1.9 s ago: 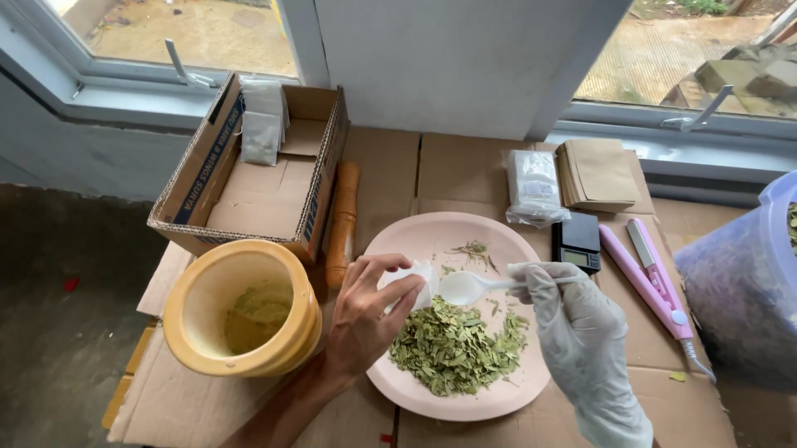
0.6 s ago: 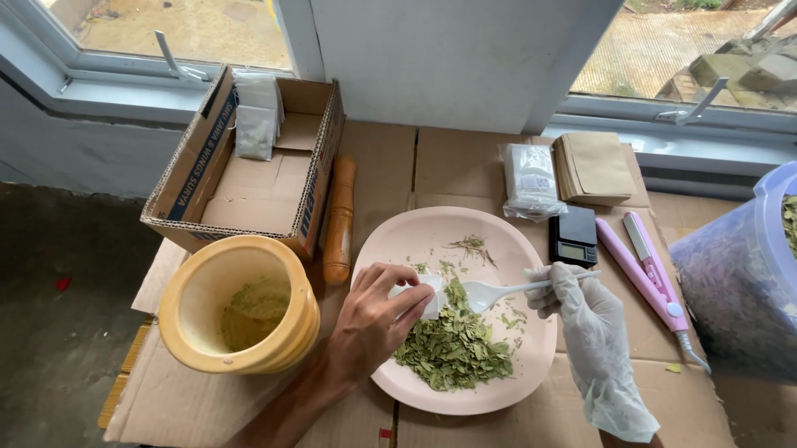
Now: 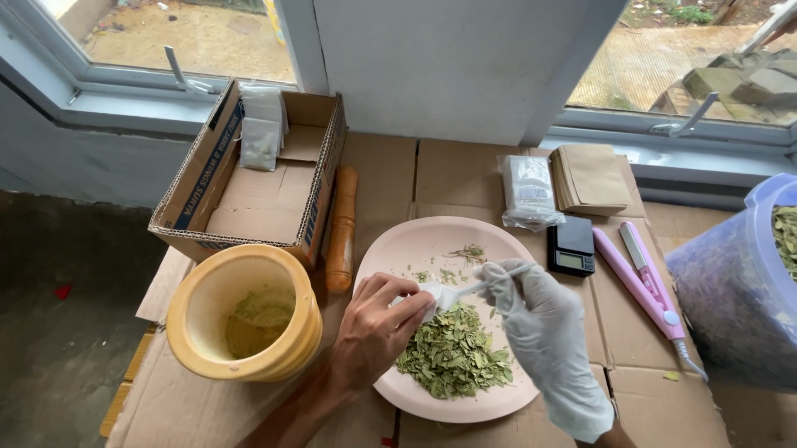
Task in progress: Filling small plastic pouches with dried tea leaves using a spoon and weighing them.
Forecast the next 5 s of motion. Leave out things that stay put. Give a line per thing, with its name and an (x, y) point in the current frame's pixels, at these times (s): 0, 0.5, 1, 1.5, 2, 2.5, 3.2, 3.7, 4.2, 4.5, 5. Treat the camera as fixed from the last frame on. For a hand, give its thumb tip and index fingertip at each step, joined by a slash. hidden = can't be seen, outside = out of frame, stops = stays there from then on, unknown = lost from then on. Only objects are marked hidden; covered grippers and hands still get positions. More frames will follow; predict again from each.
white plastic spoon: (471, 291) (475, 298) (512, 292) (505, 311) (515, 296) (470, 294) (494, 291) (508, 313) (539, 297) (500, 293) (485, 291)
small white tea pouch: (431, 300) (436, 301) (416, 292) (417, 290) (420, 295) (422, 299) (418, 295) (422, 292) (423, 298) stops
right hand: (482, 286)/(477, 276) (498, 293)/(488, 286) (554, 283)/(535, 284) (538, 291)/(517, 304) (563, 277)/(536, 284) (486, 280)/(473, 278) (528, 279)/(513, 278) (540, 285)/(519, 303) (585, 275)/(555, 287) (539, 276)/(517, 281) (509, 277)/(497, 274)

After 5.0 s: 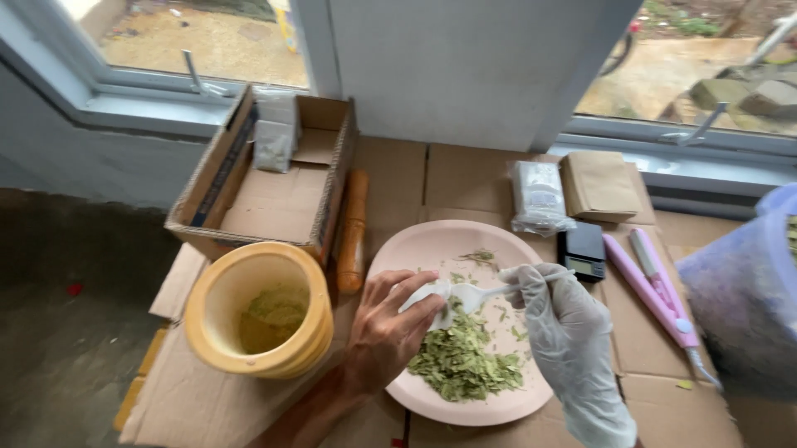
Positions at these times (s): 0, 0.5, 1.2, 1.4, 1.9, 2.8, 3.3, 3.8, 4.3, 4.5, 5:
white plastic spoon: (496, 291) (510, 299) (547, 320) (570, 338) (534, 310) (507, 305) (523, 300) (509, 289) stops
right hand: (519, 277)/(507, 275) (538, 288)/(526, 286) (588, 284)/(563, 302) (593, 292)/(577, 324) (563, 283)/(541, 302) (536, 286)/(513, 300) (560, 285)/(534, 294) (543, 275)/(524, 278) (541, 278)/(525, 278) (547, 276)/(530, 280) (542, 283)/(524, 285)

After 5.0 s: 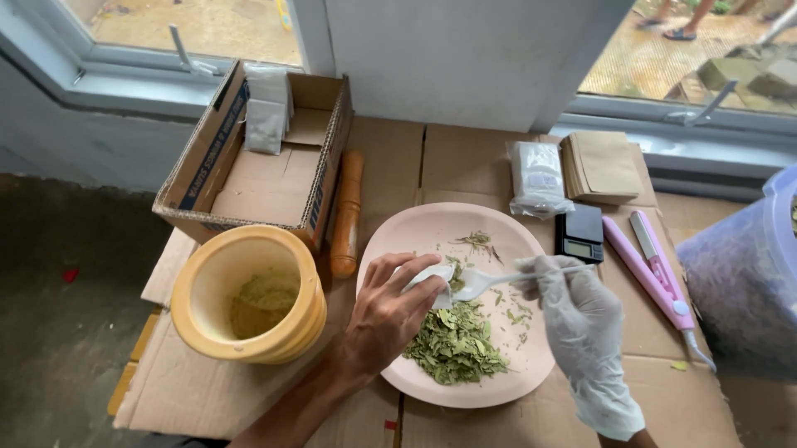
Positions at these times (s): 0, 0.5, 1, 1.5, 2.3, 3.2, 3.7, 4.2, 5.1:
white plastic spoon: (506, 279) (524, 281) (522, 312) (527, 318) (496, 327) stops
small white tea pouch: (436, 284) (436, 288) (435, 278) (427, 291) (454, 285) (461, 269) (449, 279) stops
left hand: (443, 294)/(441, 284) (439, 292)/(438, 280) (431, 285)/(432, 269) (426, 284)/(422, 283) (441, 283)/(442, 260) (454, 294)/(456, 275) (459, 305)/(457, 274) (451, 301)/(450, 279) (445, 294)/(447, 279)
right hand: (538, 267)/(520, 270) (568, 265)/(544, 269) (551, 308)/(534, 303) (564, 311)/(568, 310) (471, 303)/(468, 287) (475, 283)/(474, 277) (471, 287)/(471, 281) (471, 298)/(473, 287) (595, 268)/(591, 244)

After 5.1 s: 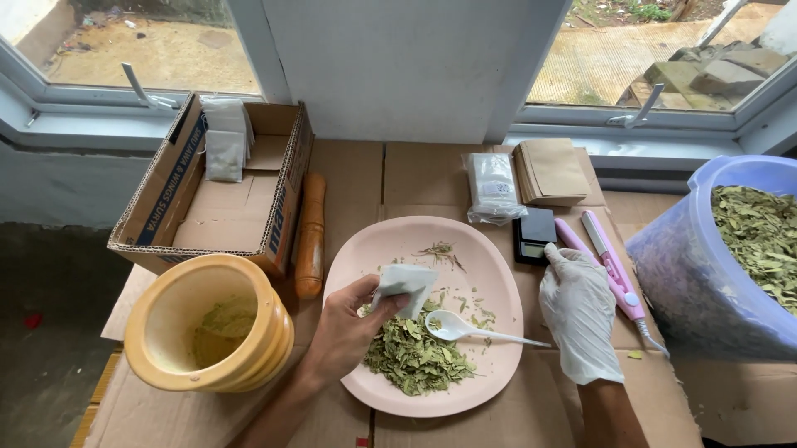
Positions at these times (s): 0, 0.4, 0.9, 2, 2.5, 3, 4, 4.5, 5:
small white tea pouch: (406, 289) (400, 286) (411, 289) (418, 308) (418, 309) (418, 298) (409, 311) (422, 297) (417, 282)
left hand: (406, 302)/(409, 288) (400, 299)/(404, 282) (410, 304)/(418, 288) (408, 303)/(410, 303) (416, 314)/(417, 303) (410, 306)/(415, 293) (425, 321)/(426, 295) (407, 300)/(411, 303) (412, 306)/(414, 287)
right hand: (553, 265)/(548, 242) (561, 264)/(548, 249) (431, 301)/(428, 293) (432, 307)/(429, 294) (433, 306)/(428, 292) (437, 299)/(439, 304) (435, 304)/(432, 299) (449, 288)/(447, 290) (425, 312)/(426, 299)

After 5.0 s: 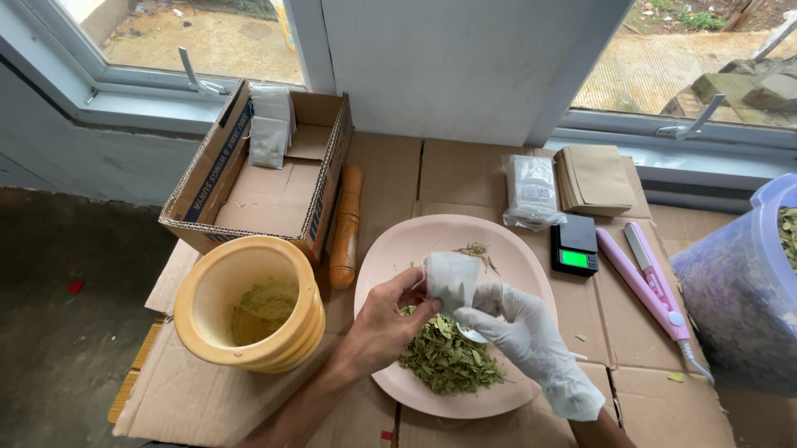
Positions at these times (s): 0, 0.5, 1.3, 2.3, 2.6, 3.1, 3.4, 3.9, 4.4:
small white tea pouch: (451, 281) (461, 296) (440, 279) (453, 292) (457, 283) (457, 301) (453, 317) (461, 329) (586, 230)
left hand: (445, 305)/(448, 285) (450, 307)/(444, 278) (444, 306)/(437, 257) (454, 315)/(439, 260) (443, 303)/(429, 249) (446, 297)/(441, 310) (444, 297)/(451, 299) (464, 298)/(466, 302) (579, 210)/(574, 205)
right hand: (456, 312)/(457, 299) (458, 311)/(458, 311) (461, 314)/(460, 300) (470, 307)/(469, 297) (467, 308)/(464, 292) (472, 299)/(469, 297) (468, 303)/(462, 301) (475, 299)/(471, 285) (593, 217)/(594, 204)

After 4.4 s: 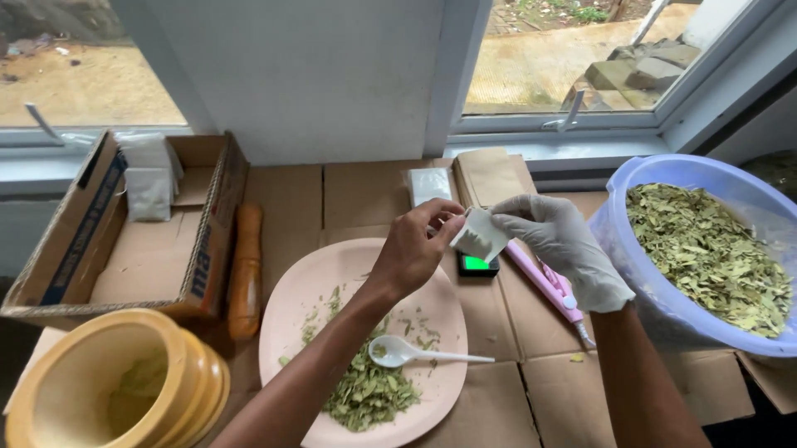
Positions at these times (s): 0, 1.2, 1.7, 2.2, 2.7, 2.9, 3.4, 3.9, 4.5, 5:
small white tea pouch: (479, 236) (483, 231) (482, 232) (483, 228) (421, 245) (395, 254) (210, 198) (159, 162) (175, 152) (183, 151)
left hand: (465, 221)/(464, 215) (465, 237)/(479, 214) (466, 237)/(480, 213) (472, 239)/(469, 181) (409, 241)/(400, 246) (378, 252)/(380, 252) (199, 187)/(207, 181) (154, 153)/(155, 131) (158, 173)/(170, 163) (160, 172)/(168, 159)
right hand: (485, 223)/(485, 210) (492, 215)/(500, 198) (491, 215)/(497, 199) (488, 216)/(491, 197) (428, 247)/(433, 228) (413, 242)/(415, 225) (209, 183)/(212, 165) (126, 146)/(125, 138) (150, 150)/(149, 138) (167, 146)/(165, 130)

